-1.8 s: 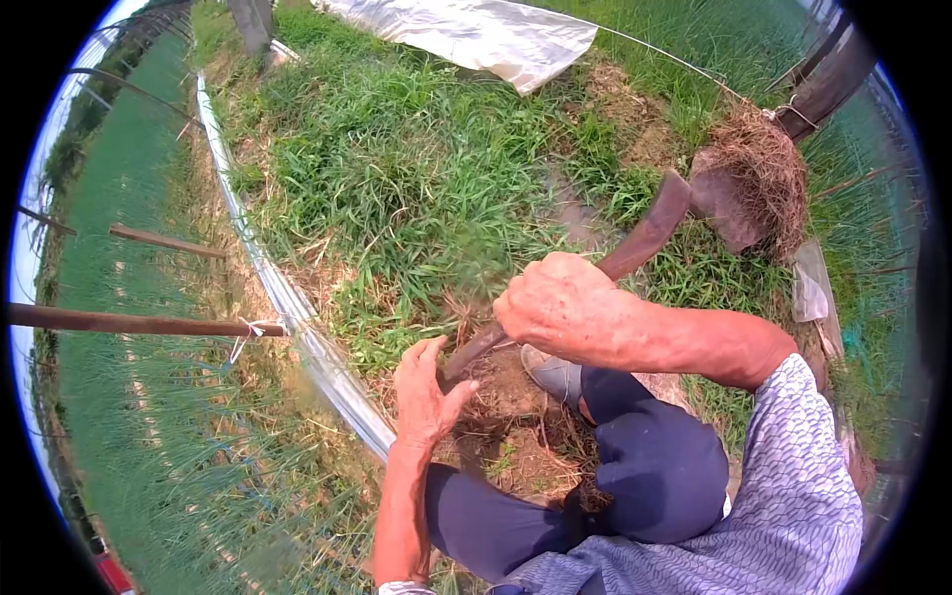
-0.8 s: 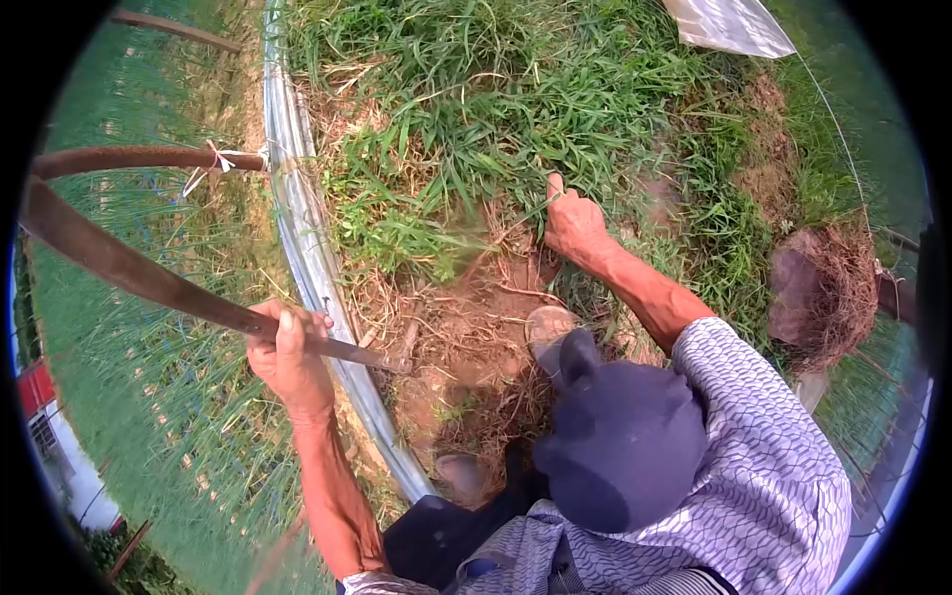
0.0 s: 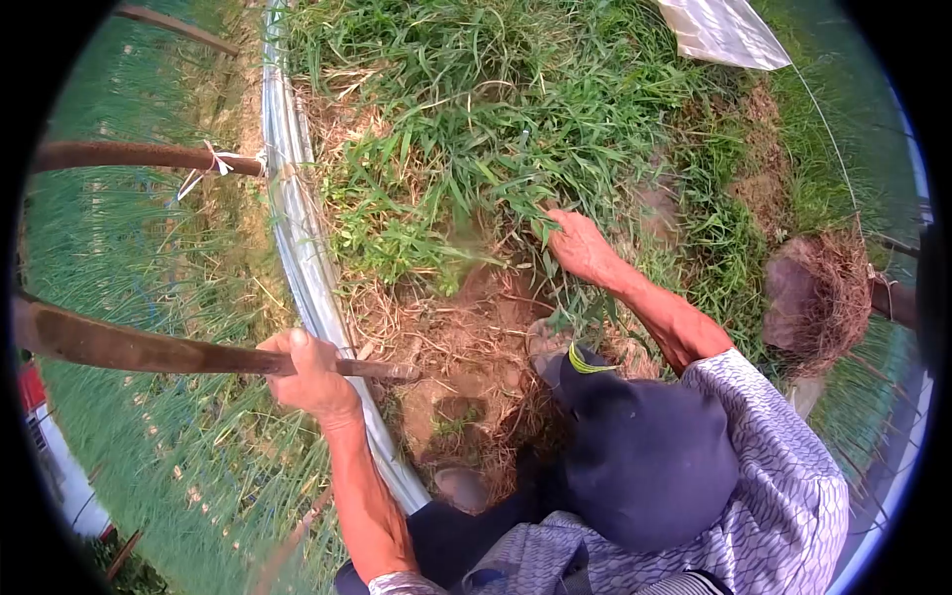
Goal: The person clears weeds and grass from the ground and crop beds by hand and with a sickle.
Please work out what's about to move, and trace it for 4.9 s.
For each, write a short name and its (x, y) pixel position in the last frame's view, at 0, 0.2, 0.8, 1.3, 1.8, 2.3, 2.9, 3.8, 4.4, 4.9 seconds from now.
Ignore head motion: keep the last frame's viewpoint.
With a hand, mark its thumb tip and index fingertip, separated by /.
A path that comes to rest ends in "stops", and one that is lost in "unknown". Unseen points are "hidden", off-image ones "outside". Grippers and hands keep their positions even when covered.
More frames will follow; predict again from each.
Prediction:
sickle with long curved wooden handle: (223, 358) (226, 383) (217, 385) (208, 374) (209, 350) (217, 372) (234, 375) (250, 363) (255, 340) (261, 334)
bunch of grassy weeds: (543, 201) (535, 239) (532, 131) (527, 124) (527, 132) (520, 157) (570, 187) (649, 334) (607, 270) (568, 287)
left hand: (289, 330)/(298, 349) (288, 344)/(295, 357) (282, 346)/(293, 361) (299, 332)/(309, 357) (307, 329)/(310, 344) (315, 333)/(313, 353) (293, 329)/(305, 351) (291, 326)/(303, 345) (296, 303)/(312, 334) (302, 300)/(317, 329)
right hand: (545, 234)/(546, 230) (574, 281)/(572, 270) (536, 156)/(515, 106) (547, 139)/(541, 122) (537, 140)/(544, 139) (523, 163)/(524, 166) (580, 210)/(561, 172) (662, 384)/(664, 383) (597, 288)/(605, 250) (568, 334)/(573, 331)

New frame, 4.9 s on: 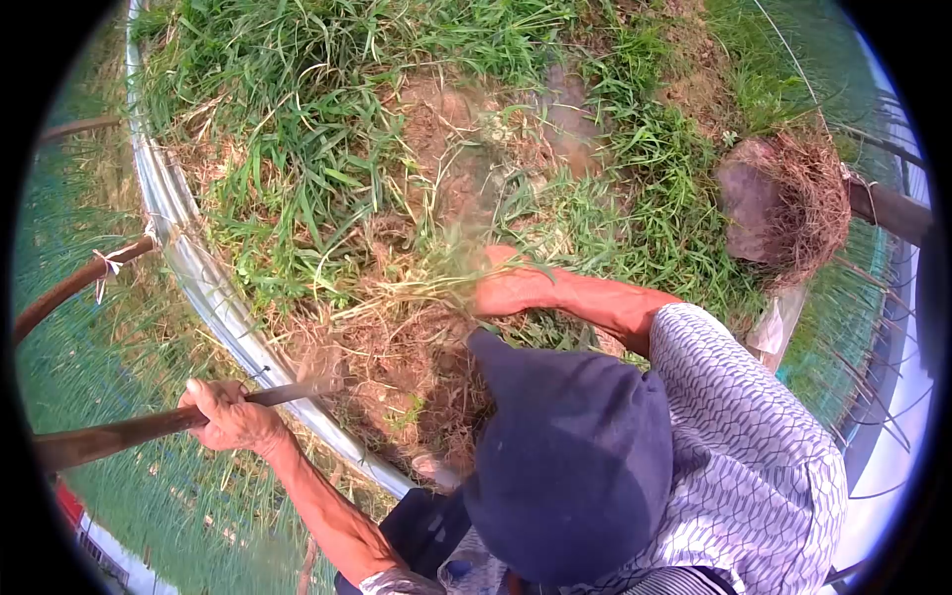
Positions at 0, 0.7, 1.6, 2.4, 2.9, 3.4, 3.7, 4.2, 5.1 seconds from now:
sickle with long curved wooden handle: (171, 422) (168, 434) (153, 409) (169, 426) (187, 454) (194, 450) (208, 472) (228, 480) (273, 569)
bunch of grassy weeds: (454, 268) (465, 19) (541, 275) (420, 281) (318, 250) (411, 363) (297, 306) (303, 303) (291, 348)
left hand: (188, 381)/(213, 398) (183, 394)/(207, 407) (173, 371)/(201, 390) (189, 387)/(209, 400) (203, 407)/(219, 414) (204, 412)/(216, 417) (211, 427)/(223, 430) (227, 440)/(234, 451) (284, 557)/(285, 561)
right hand: (482, 310)/(490, 302) (497, 40)/(493, 32) (543, 289)/(537, 278) (444, 268)/(397, 254) (317, 238)/(305, 229) (440, 334)/(420, 328) (312, 274)/(263, 276) (310, 289)/(306, 268) (305, 339)/(318, 309)

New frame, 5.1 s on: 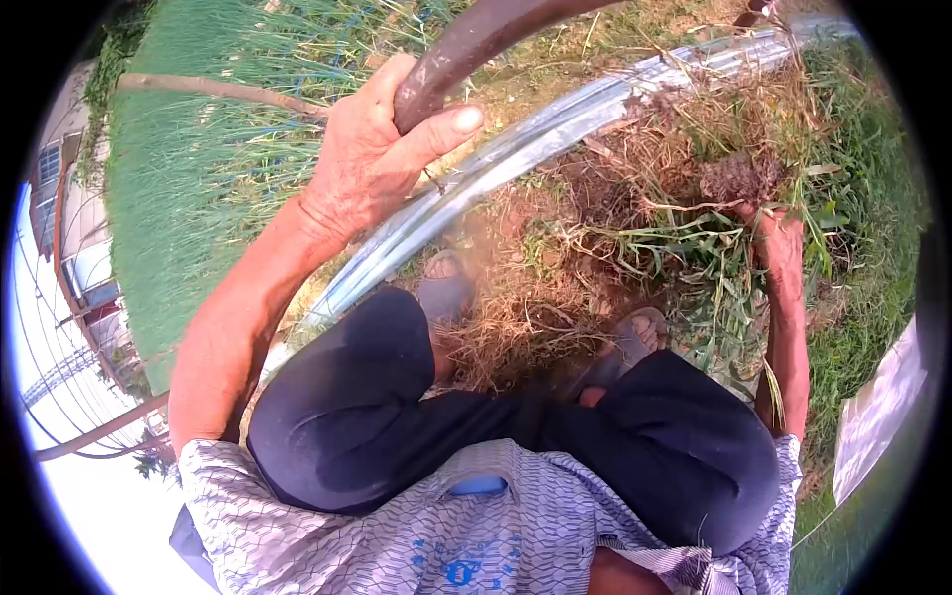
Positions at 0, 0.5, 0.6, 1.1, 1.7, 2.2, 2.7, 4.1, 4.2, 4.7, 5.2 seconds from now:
sickle with long curved wooden handle: (424, 82) (524, 210) (528, 211) (499, 149) (691, 212) (741, 269) (799, 299) (741, 261) (731, 264) (793, 287) (822, 292)
bunch of grassy weeds: (714, 208) (511, 333) (511, 333) (511, 333) (557, 308) (572, 306) (670, 312) stops
handful of dry grass stalks: hidden hidden hidden hidden hidden hidden hidden hidden hidden (745, 162) (732, 199)
left hand: (481, 122)/(436, 111) (525, 222)/(518, 202) (539, 234)/(533, 216) (557, 235)/(546, 216) (475, 280)/(470, 268) (504, 293)/(505, 273) (715, 342)/(711, 321) (701, 189)/(694, 171) (706, 188)/(694, 171) (747, 155)/(754, 144) (739, 199)/(722, 195)
right hand: (712, 220)/(719, 231) (596, 342)/(601, 287) (583, 263)/(602, 199) (622, 247)/(638, 244) (732, 345)/(742, 347) (736, 398)/(743, 399) (772, 358)/(753, 374) (710, 333)/(693, 351) (698, 349)/(682, 366) (751, 354)/(733, 367) (773, 339)/(755, 349)

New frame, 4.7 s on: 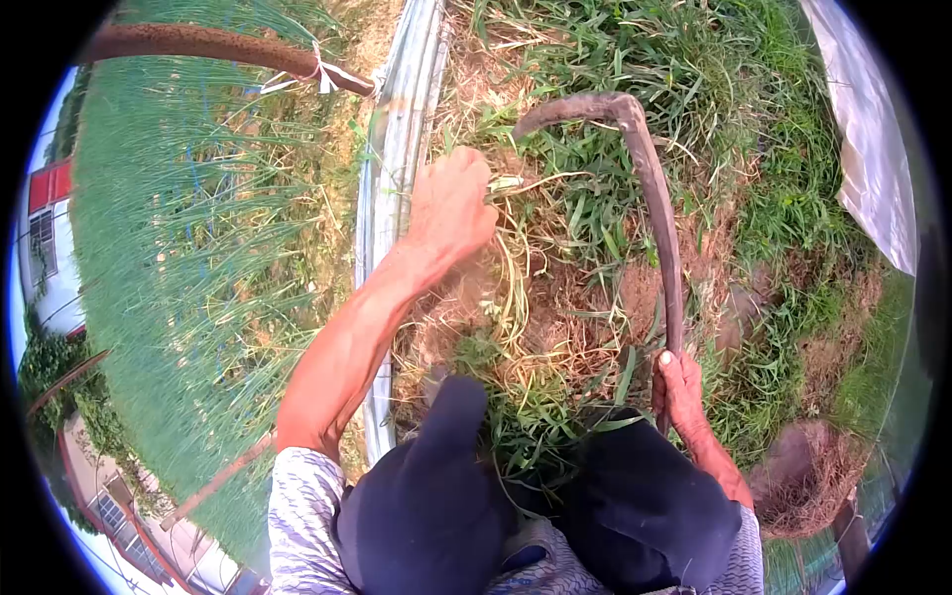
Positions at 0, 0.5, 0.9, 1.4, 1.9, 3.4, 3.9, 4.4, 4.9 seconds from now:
sickle with long curved wooden handle: (663, 231) (702, 185) (694, 185) (694, 217) (718, 206) (647, 214) (598, 158) (630, 174) (651, 166)
handful of dry grass stalks: (503, 193) (532, 231) (525, 82) (538, 246) (549, 98) (539, 334) (488, 245) stops
left hand: (482, 211)/(478, 189) (528, 236)/(516, 246) (516, 100)/(549, 64) (538, 254)/(532, 249) (535, 76)/(544, 41) (506, 335)/(504, 324) (353, 182)/(350, 174) (341, 237)/(346, 244) (281, 261)/(284, 258)
right hand: (665, 353)/(661, 372) (675, 322)/(668, 340) (667, 331)/(659, 348) (665, 340)/(657, 355) (672, 348)/(664, 358) (632, 372)/(636, 380) (622, 353)/(635, 360) (635, 336)/(646, 351) (649, 340)/(664, 348)

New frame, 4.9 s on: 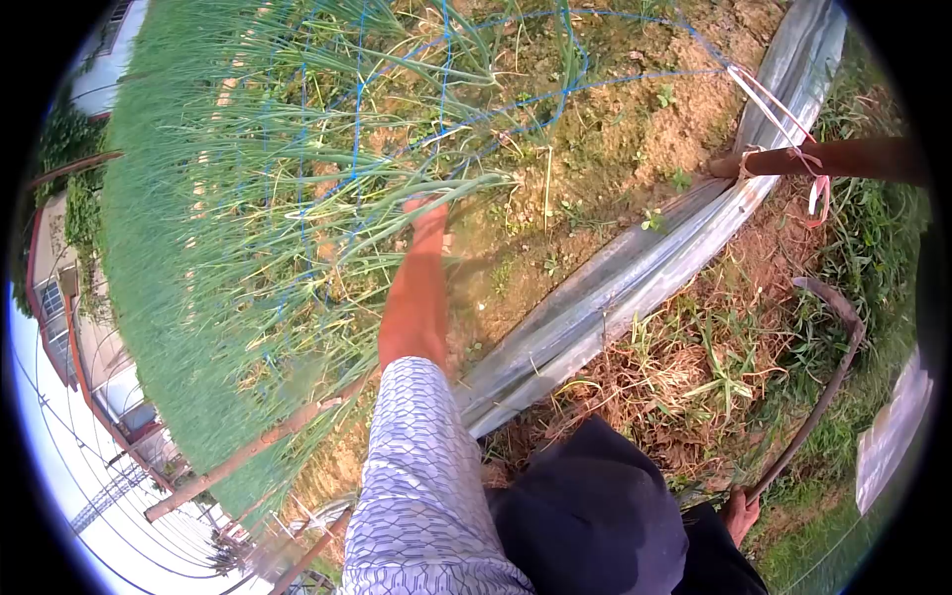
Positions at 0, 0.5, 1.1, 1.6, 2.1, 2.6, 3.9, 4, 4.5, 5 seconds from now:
sickle with long curved wooden handle: (826, 399) (821, 394) (821, 393) (819, 397) (819, 402) (815, 404) (738, 504) (711, 512) stops
left hand: (409, 179)/(414, 177) (407, 173)/(411, 172) (407, 179)/(410, 175) (450, 204)/(437, 205) (455, 205)/(451, 203) (574, 338)/(564, 323) (251, 482)/(230, 463) (215, 490)/(200, 461) (206, 477)/(220, 471) (210, 478)/(214, 478)
right hand: (739, 488)/(740, 495) (737, 485)/(737, 495) (737, 486)/(736, 494) (737, 482)/(734, 490) (738, 477)/(736, 483) (737, 471)/(735, 474) (697, 498)/(704, 472) (691, 500)/(693, 478) (633, 565)/(644, 538) (470, 491)/(469, 469)

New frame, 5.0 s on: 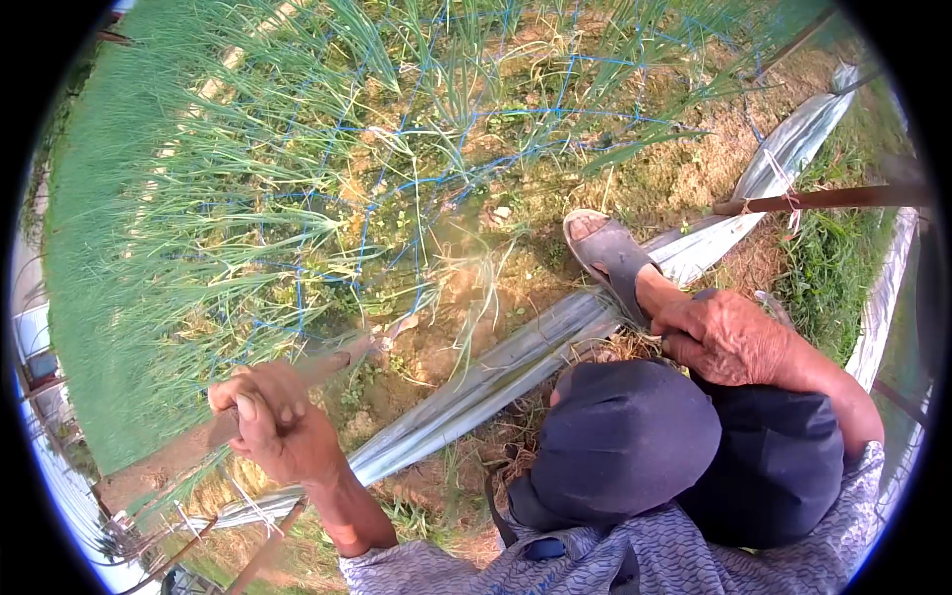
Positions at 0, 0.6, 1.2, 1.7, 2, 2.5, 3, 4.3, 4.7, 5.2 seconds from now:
left hand: (240, 399)/(250, 399) (236, 358)/(255, 377) (229, 341)/(251, 377) (219, 339)/(248, 377) (215, 340)/(245, 380) (213, 340)/(248, 381) (212, 338)/(247, 380) (211, 351)/(246, 383) stops
right hand: (677, 349)/(668, 335) (629, 204)/(627, 197) (569, 108)/(563, 101) (535, 93)/(542, 92) (531, 93)/(536, 94) (538, 81)/(538, 85) (505, 94)/(515, 93) (506, 94)/(516, 97) (500, 124)/(510, 113) (500, 117)/(510, 114)

